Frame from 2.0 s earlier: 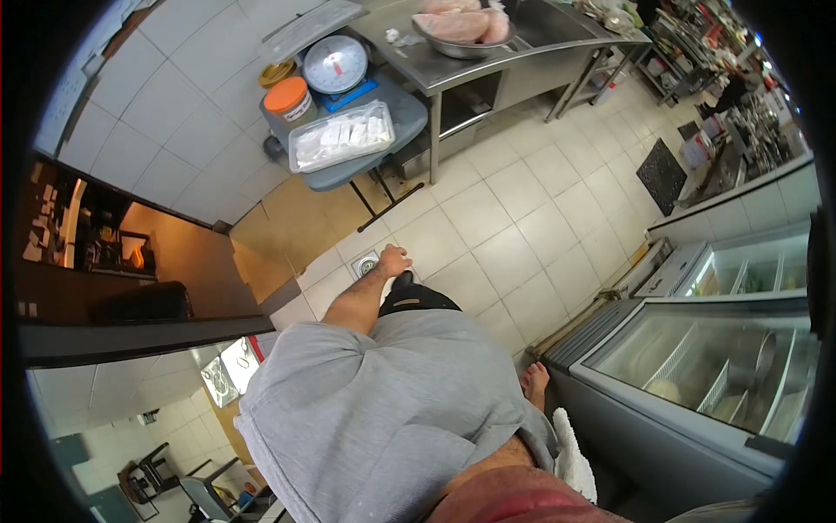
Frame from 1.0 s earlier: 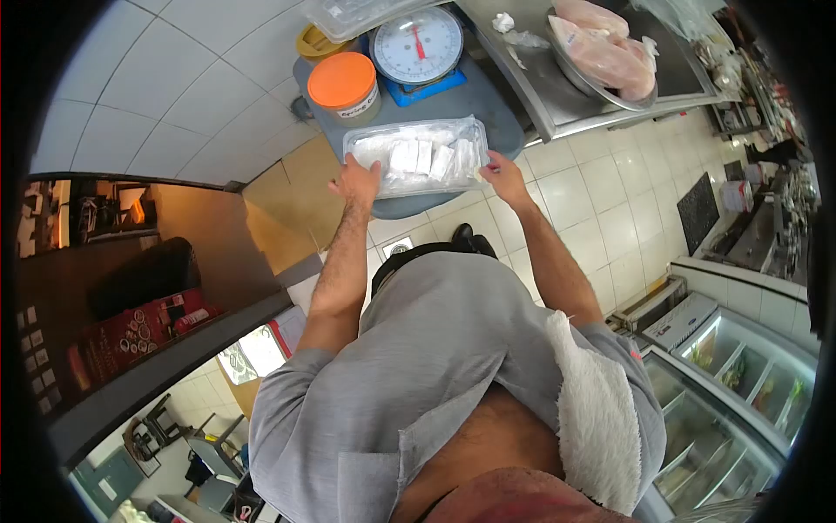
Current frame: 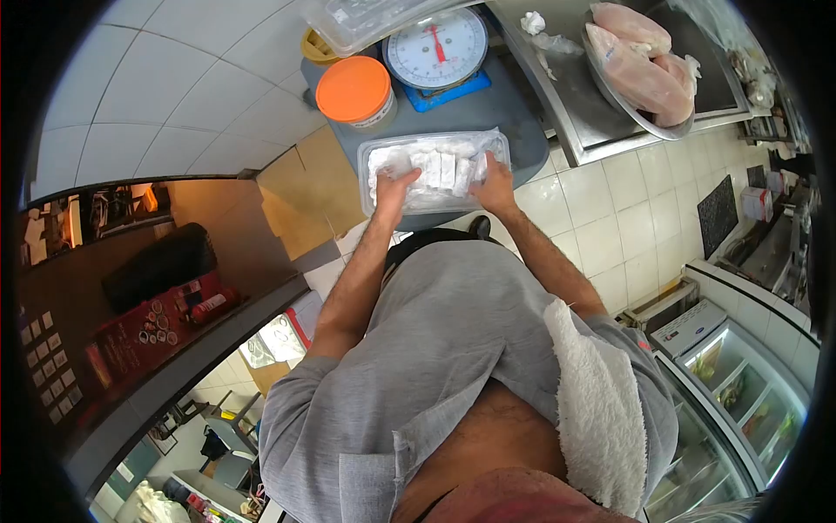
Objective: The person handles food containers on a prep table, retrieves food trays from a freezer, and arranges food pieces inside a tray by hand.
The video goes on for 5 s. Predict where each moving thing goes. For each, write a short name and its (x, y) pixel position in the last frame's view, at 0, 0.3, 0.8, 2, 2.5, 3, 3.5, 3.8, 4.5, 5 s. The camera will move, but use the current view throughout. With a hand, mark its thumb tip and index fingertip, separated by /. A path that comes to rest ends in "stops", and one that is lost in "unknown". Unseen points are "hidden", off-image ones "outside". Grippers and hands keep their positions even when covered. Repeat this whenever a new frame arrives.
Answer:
clear plastic sheet with white food pieces: (438, 167) (445, 168) (452, 170) (459, 136) (440, 93) (433, 110) stops
left hand: (417, 169)/(411, 163) (436, 180)/(423, 172) (444, 174)/(441, 170) (460, 153)/(464, 156) (445, 102)/(447, 101) (382, 155)/(379, 142) (403, 206)/(389, 186) (399, 222)/(384, 202) (408, 209)/(393, 189) (450, 199)/(442, 177)
right hand: (472, 186)/(487, 151) (476, 191)/(480, 152) (463, 201)/(470, 158) (474, 166)/(485, 135) (452, 117)/(461, 91) (455, 121)/(463, 98) (500, 139)/(507, 123) (506, 164)/(512, 148) stops

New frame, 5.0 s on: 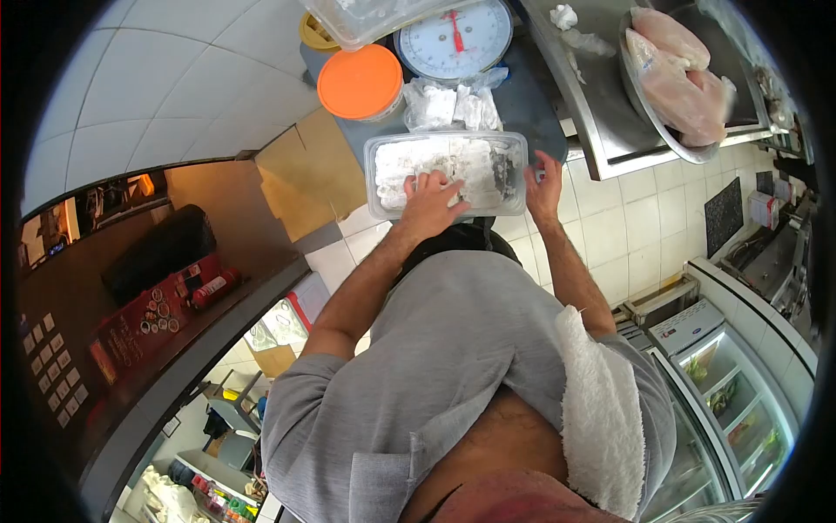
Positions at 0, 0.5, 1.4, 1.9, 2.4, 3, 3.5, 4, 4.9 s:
clear plastic sheet with white food pieces: (452, 105) (450, 97) (449, 148) (436, 172) (436, 170) (431, 170) stops
left hand: (463, 205)/(456, 181) (448, 114)/(409, 99) (439, 157)/(434, 137) (396, 173)/(381, 160) (439, 197)/(433, 163) (416, 186)/(401, 145) (401, 188)/(393, 161) (418, 195)/(411, 167) (416, 194)/(404, 158)
right hand: (527, 169)/(536, 152) (459, 121)/(487, 75) (479, 167)/(483, 121) (483, 184)/(497, 152) (460, 181)/(466, 147) (502, 169)/(510, 156) (456, 178)/(468, 156) (483, 189)/(500, 152) (429, 169)/(436, 161)

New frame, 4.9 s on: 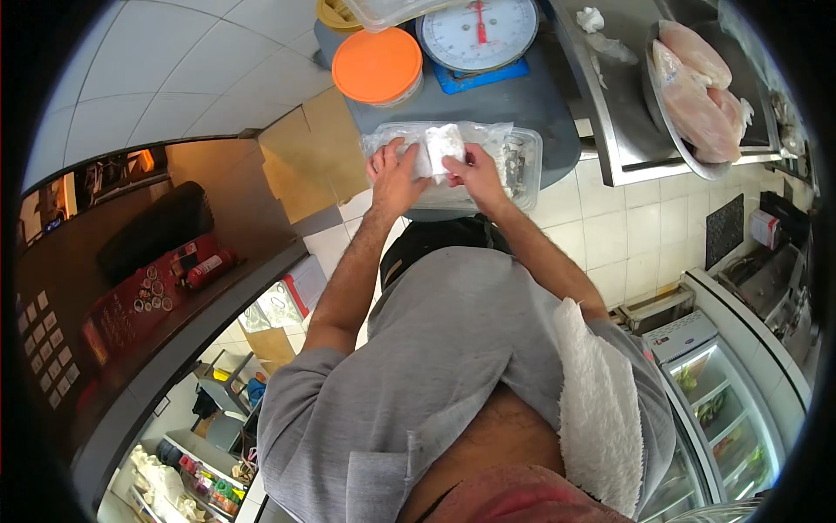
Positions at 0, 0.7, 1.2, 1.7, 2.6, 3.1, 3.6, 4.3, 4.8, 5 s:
clear rectangular container of white food pieces: (456, 170) (456, 170) (456, 170) (456, 170) (468, 179) (462, 179) (459, 176) (467, 172) (507, 206) (524, 196)
clear plastic sheet with white food pieces: (441, 156) (444, 155) (451, 157) (453, 157) (457, 147) stops
left hand: (426, 184)/(417, 147) (441, 186)/(435, 135) (431, 171)/(447, 139) (434, 178)/(448, 142) (404, 196)/(374, 175) (450, 226)/(442, 201) (427, 199)/(404, 172) (368, 157)/(366, 145) (424, 179)/(421, 173) (417, 151)/(398, 144)
right hand: (443, 160)/(449, 152) (459, 186)/(466, 138) (492, 177)/(495, 142) (493, 177)/(503, 143) (509, 197)/(519, 159) (515, 210)/(529, 176) (505, 199)/(519, 166) (523, 181)/(540, 161) (552, 219)/(552, 209) (557, 200)/(557, 193)

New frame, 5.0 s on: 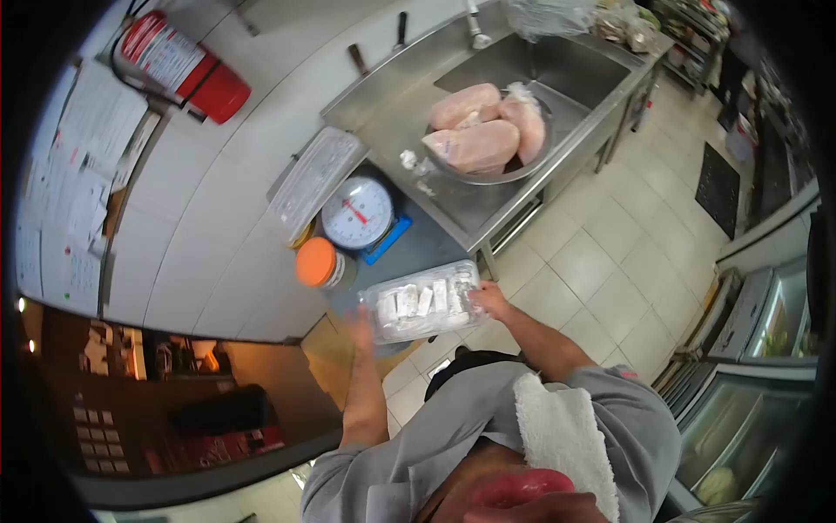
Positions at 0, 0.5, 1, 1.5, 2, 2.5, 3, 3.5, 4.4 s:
clear rectangular container of white food pieces: (422, 302) (410, 277) (425, 284) (421, 302) (408, 282) (397, 271) (394, 273) (404, 278) (423, 400)
clear plastic lid: (316, 180) (312, 179) (288, 218) (415, 291) (408, 277) (398, 269) (396, 271) (406, 276) (425, 400)
left hand: (353, 306)/(346, 307) (288, 225)/(287, 231) (263, 275)/(268, 281) (355, 335)/(361, 342) (358, 313)/(361, 316) (354, 296)/(353, 298) (357, 297)/(354, 299) (356, 303)/(366, 308) (534, 482)/(538, 473)
right hand: (465, 293)/(465, 290) (455, 280)/(463, 280) (465, 269)/(468, 266) (445, 276)/(450, 269) (448, 274)/(452, 274) (450, 270)/(459, 259) (453, 272)/(460, 269) (511, 329)/(529, 323) unknown

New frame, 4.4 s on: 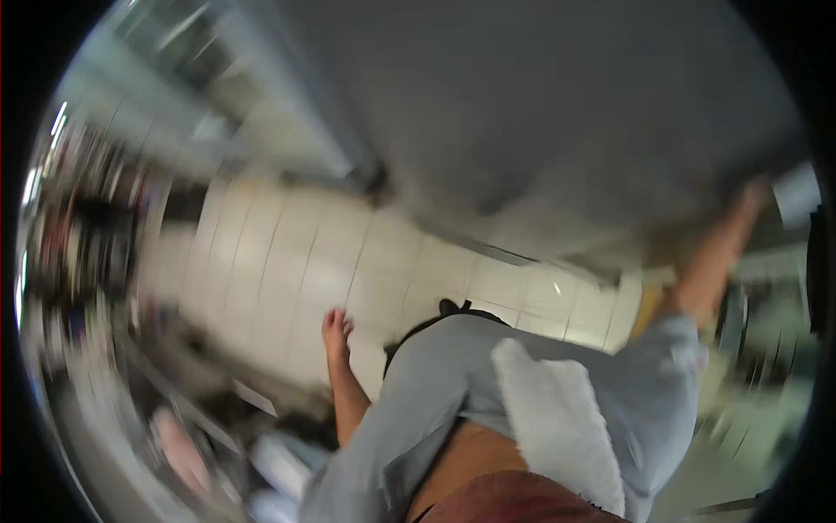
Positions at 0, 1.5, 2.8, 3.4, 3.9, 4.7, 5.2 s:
clear rectangular container of white food pieces: (281, 467) (308, 509) (709, 239) (701, 190) (697, 161) stops
clear plastic lid: (280, 465) (307, 508) (713, 239) (705, 188) (701, 160) stops
upright freezer door: (771, 150) (735, 295) (772, 322) stops
left hand: (337, 311)/(337, 308) (327, 520)/(314, 512) (686, 269)/(673, 246) (717, 210)/(690, 196) (707, 187)/(687, 175) unknown
right hand: (728, 127)/(731, 132) (782, 396)/(782, 390) (735, 310)/(734, 299) (720, 200)/(709, 188) (740, 218)/(738, 211) unknown

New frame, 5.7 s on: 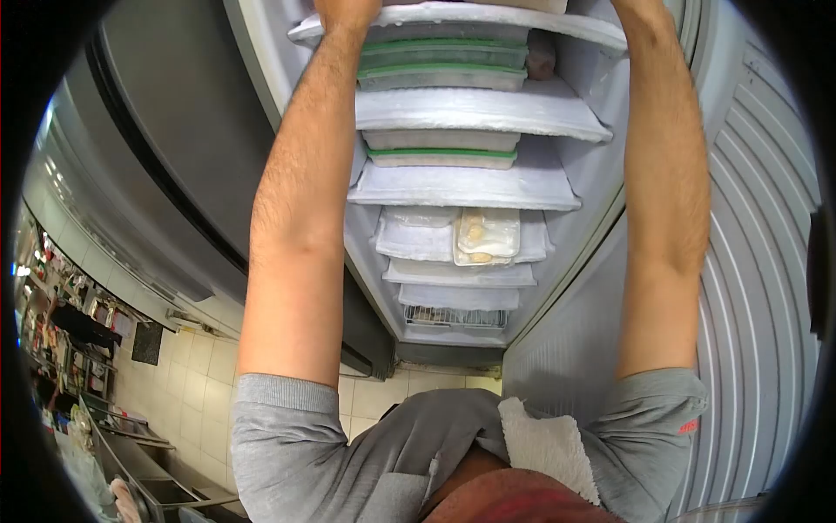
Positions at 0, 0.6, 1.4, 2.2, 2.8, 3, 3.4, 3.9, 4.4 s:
large flat food container with sticker: hidden outside (367, 348) (452, 235) (452, 219) stops
translucent food tub: outside outside outside outside outside outside outside (362, 5) (135, 237)
translucent food tub: (517, 4) (517, 4) (517, 4) (517, 4) (517, 4) (517, 4) (507, 3) outside hidden

